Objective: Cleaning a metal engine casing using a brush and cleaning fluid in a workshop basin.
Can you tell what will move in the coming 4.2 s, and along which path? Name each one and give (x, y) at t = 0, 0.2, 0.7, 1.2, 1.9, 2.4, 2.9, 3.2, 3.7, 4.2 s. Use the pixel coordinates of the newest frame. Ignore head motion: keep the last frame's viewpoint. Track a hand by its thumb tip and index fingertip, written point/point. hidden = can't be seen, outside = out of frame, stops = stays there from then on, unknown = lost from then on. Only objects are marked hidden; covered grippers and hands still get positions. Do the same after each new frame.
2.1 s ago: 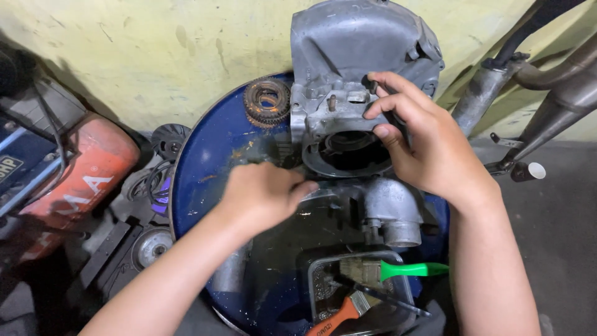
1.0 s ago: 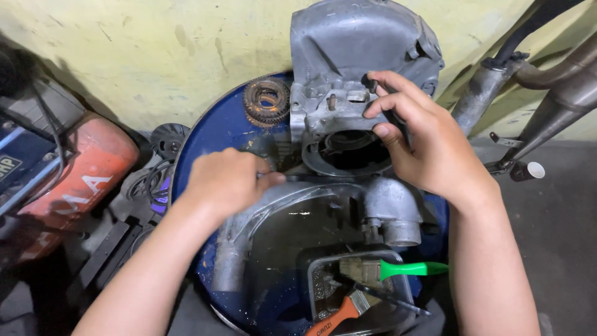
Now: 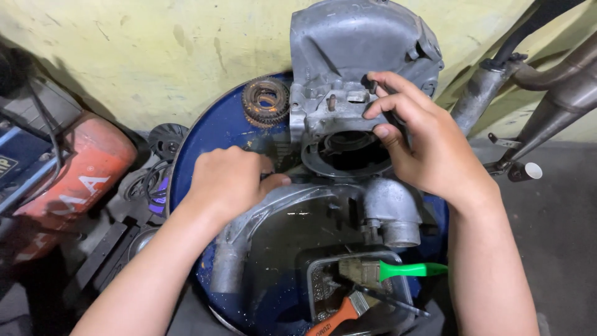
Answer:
thin dark scrubbing brush: (298, 177) (324, 185) (313, 179) (297, 174) (282, 174) (287, 176) (335, 184) (311, 180) stops
left hand: (291, 177)/(268, 177) (309, 184)/(283, 199) (305, 181)/(277, 180) (294, 174)/(263, 175) (277, 174)/(247, 176) (287, 177)/(264, 174) (322, 187)/(300, 204) (307, 177)/(290, 184) (303, 177)/(282, 179) (305, 178)/(281, 182)

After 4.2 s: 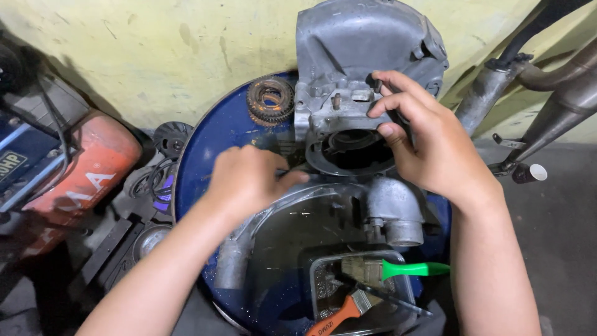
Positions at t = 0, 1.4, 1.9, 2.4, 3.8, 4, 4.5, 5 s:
grey metal engine casing: (349, 115) (349, 115) (349, 114) (350, 115) (349, 108) (346, 103) stops
thin dark scrubbing brush: (312, 176) (315, 178) (301, 174) (305, 176) (312, 174) (307, 171) (309, 169) (315, 171)
left hand: (309, 176)/(285, 180) (310, 177)/(290, 184) (297, 174)/(275, 178) (301, 177)/(277, 171) (307, 177)/(278, 171) (301, 173)/(272, 167) (303, 172)/(276, 170) (307, 172)/(284, 167)
right hand: (392, 127)/(375, 119) (391, 126)/(376, 119) (391, 124)/(375, 117) (390, 126)/(374, 118) (382, 114)/(372, 107) (377, 108)/(369, 100) (378, 104)/(372, 105) (376, 109)/(370, 105)

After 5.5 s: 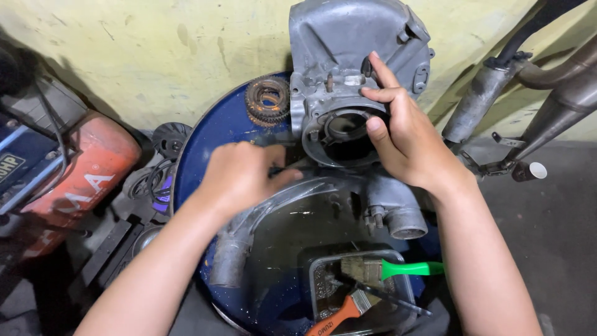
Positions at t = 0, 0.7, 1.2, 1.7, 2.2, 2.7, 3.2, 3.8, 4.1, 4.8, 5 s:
thin dark scrubbing brush: (306, 172) (319, 176) (313, 174) (312, 173) (305, 170) (297, 167) (295, 166) (313, 172) (298, 168) (320, 176) (294, 166)
left hand: (302, 175)/(278, 170) (310, 177)/(286, 176) (308, 177)/(278, 177) (307, 176)/(278, 178) (304, 171)/(275, 168) (293, 169)/(268, 170) (292, 165)/(266, 167) (311, 175)/(285, 176) (296, 168)/(271, 168) (314, 179)/(286, 176) (293, 168)/(265, 164)
right hand: (370, 122)/(365, 98) (379, 121)/(363, 94) (394, 113)/(361, 95) (388, 109)/(365, 97) (389, 108)/(368, 92) (386, 110)/(378, 105) (390, 114)/(375, 97) stops

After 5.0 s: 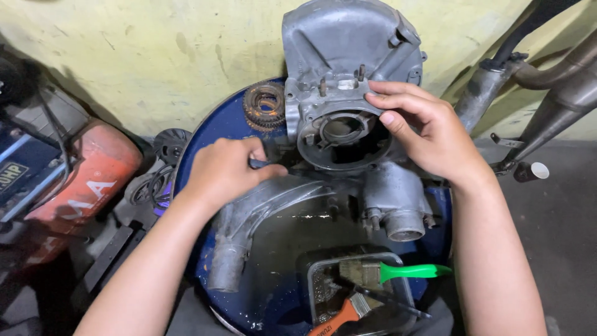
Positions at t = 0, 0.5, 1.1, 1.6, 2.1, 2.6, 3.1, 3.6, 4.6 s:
thin dark scrubbing brush: (289, 169) (287, 163) (303, 172) (312, 184) (316, 182) (305, 171) (293, 170) (295, 172) (312, 172)
left hand: (289, 171)/(261, 168) (286, 162)/(260, 164) (303, 171)/(281, 165) (305, 182)/(300, 185) (311, 183)/(305, 179) (299, 169)/(283, 173) (289, 171)/(277, 174) (293, 171)/(282, 175) (303, 172)/(298, 169)

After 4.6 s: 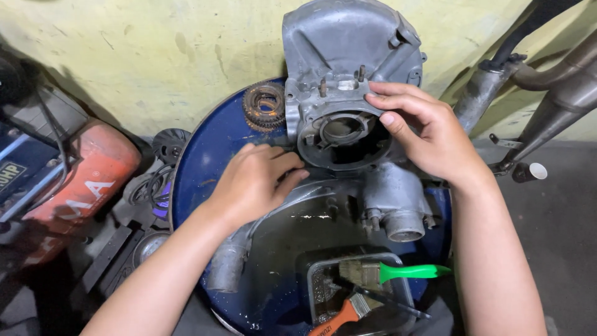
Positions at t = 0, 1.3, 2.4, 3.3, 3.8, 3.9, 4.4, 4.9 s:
thin dark scrubbing brush: (313, 174) (300, 168) (300, 173) (303, 175) (303, 174) (306, 175) (319, 180) (321, 178)
left hand: (304, 173)/(299, 171) (290, 162)/(273, 173) (298, 171)/(278, 180) (299, 176)/(273, 177) (297, 173)/(271, 171) (300, 173)/(276, 174) (313, 180)/(286, 185) (314, 182)/(295, 190)

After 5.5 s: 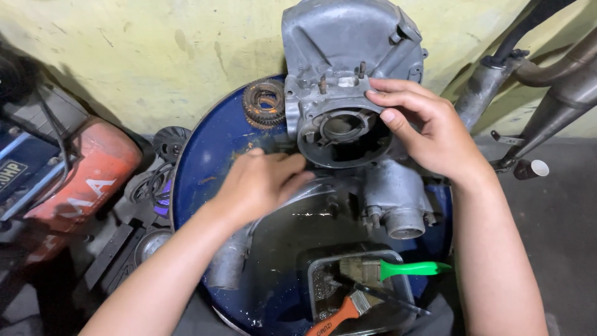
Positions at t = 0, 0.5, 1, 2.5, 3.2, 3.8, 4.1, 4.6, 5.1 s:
thin dark scrubbing brush: (317, 174) (296, 168) (293, 168) (296, 163) (280, 157) (310, 170) (300, 170) (317, 172) (322, 181)
left hand: (312, 172)/(294, 182) (286, 170)/(281, 171) (275, 167)/(279, 171) (296, 162)/(277, 160) (282, 152)/(262, 163) (302, 171)/(289, 165) (294, 169)/(283, 169) (308, 173)/(289, 173) (313, 176)/(290, 201)

